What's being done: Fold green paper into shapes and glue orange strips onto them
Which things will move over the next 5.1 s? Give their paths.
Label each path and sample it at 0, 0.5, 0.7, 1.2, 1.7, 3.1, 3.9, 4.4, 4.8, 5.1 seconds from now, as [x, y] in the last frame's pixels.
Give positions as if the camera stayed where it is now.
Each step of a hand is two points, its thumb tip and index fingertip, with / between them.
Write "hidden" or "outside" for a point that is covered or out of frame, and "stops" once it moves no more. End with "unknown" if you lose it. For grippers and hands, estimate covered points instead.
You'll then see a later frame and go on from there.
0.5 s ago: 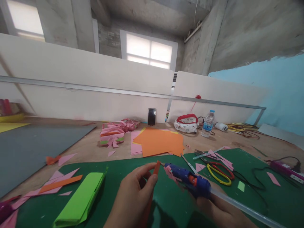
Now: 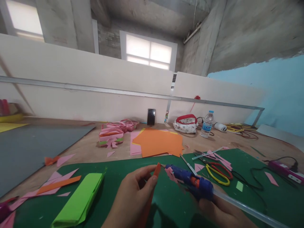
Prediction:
orange paper strip: [152, 193] [153, 195] [166, 198] [193, 184] [163, 162] [162, 190] [167, 189] [168, 192] [170, 174] [171, 163]
blue hot glue gun: [192, 182] [201, 185] [204, 186] [210, 184] stops
folded green paper: [81, 199] [81, 199] [81, 199] [81, 199] [122, 199] [138, 214] [138, 214] [142, 216] [151, 217] [152, 216]
left hand: [160, 175]/[161, 167] [161, 176]/[161, 180] [166, 178]/[162, 182] [95, 177]/[97, 175] [127, 184]/[132, 174] [149, 183]/[152, 180] [151, 186]/[153, 188] [152, 192]/[154, 191] [151, 204]/[160, 184] [151, 196]/[156, 182]

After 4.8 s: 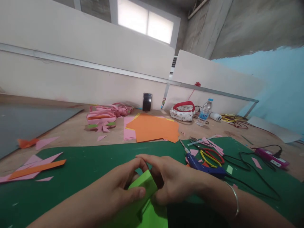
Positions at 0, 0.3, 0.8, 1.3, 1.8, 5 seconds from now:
orange paper strip: [167, 160] [168, 149] [171, 133] [164, 128] [164, 122] [139, 134]
folded green paper: [145, 201] [145, 201] [149, 176] [146, 177] [145, 179] [134, 158]
left hand: [145, 190]/[156, 170] [145, 182]/[151, 168] [147, 158]/[140, 153] [150, 163]/[145, 168] [151, 167]/[145, 172] [139, 146]/[144, 156]
right hand: [156, 203]/[135, 176] [154, 197]/[137, 164] [153, 160]/[148, 163] [152, 163]/[149, 167] [151, 162]/[151, 170] [163, 162]/[157, 171]

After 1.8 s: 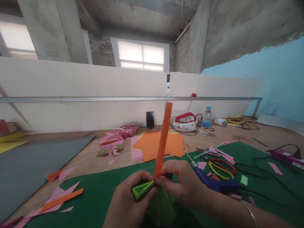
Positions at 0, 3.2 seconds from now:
orange paper strip: [163, 141] [142, 156]
folded green paper: [153, 198] [140, 178]
left hand: [156, 185]/[152, 191] [143, 167]/[148, 175]
right hand: [156, 180]/[157, 188] [164, 178]/[161, 188]

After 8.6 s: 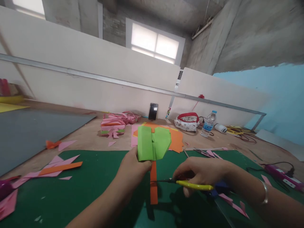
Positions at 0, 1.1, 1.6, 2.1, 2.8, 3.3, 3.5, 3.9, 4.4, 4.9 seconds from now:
orange paper strip: [153, 181] hidden [157, 173] [158, 175] [158, 176] [161, 178] [163, 179] [166, 180] [173, 189] [166, 198]
blue hot glue gun: [219, 189] [219, 189] [216, 208] [189, 211] [190, 212] [195, 207] [221, 172] [227, 176] stops
folded green paper: [153, 143] hidden [153, 147] [157, 147] [158, 148] [159, 149] [159, 149] [160, 150] [167, 156] [163, 162]
scissors with yellow and red handles: [188, 183] [210, 163] stops
right hand: [184, 200]/[175, 188] [226, 177]/[210, 168] [212, 217]/[198, 192] [189, 227]/[189, 216] [192, 221]/[197, 221] [200, 208]/[200, 210] [237, 181]/[226, 167] [199, 185]/[189, 184] [175, 180]/[169, 183] [171, 189]/[171, 198]

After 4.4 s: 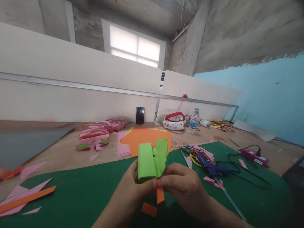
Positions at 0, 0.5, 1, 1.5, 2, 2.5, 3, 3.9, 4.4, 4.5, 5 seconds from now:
orange paper strip: [160, 192] [154, 203] [161, 189] [162, 174] [164, 188] [166, 185] [166, 180] [155, 145] stops
folded green paper: [152, 160] [151, 166] [152, 161] [159, 160] [157, 175] [157, 162] [152, 165] [159, 163] stops
left hand: [164, 181]/[157, 160] [159, 172]/[152, 170] [153, 164]/[154, 168] [147, 161]/[152, 171] [149, 153]/[146, 159] [161, 165]/[153, 157] [160, 165]/[157, 157] [162, 167]/[156, 153] [162, 166]/[151, 153] [163, 166]/[153, 153] [163, 166]/[156, 153]
right hand: [162, 182]/[156, 187] [157, 192]/[159, 202] [165, 182]/[158, 187] [168, 179]/[163, 183] [167, 185]/[162, 192] [172, 181]/[169, 186] [168, 180]/[171, 185] [167, 179]/[168, 184] [166, 179]/[171, 186] [166, 180]/[171, 186] [167, 179]/[171, 182]

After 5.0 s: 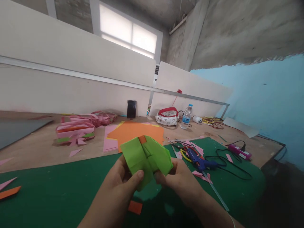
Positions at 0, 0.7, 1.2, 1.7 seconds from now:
right hand: [153, 176]/[158, 179] [154, 175]/[155, 170] [154, 171]/[160, 165] [158, 168]/[164, 159]

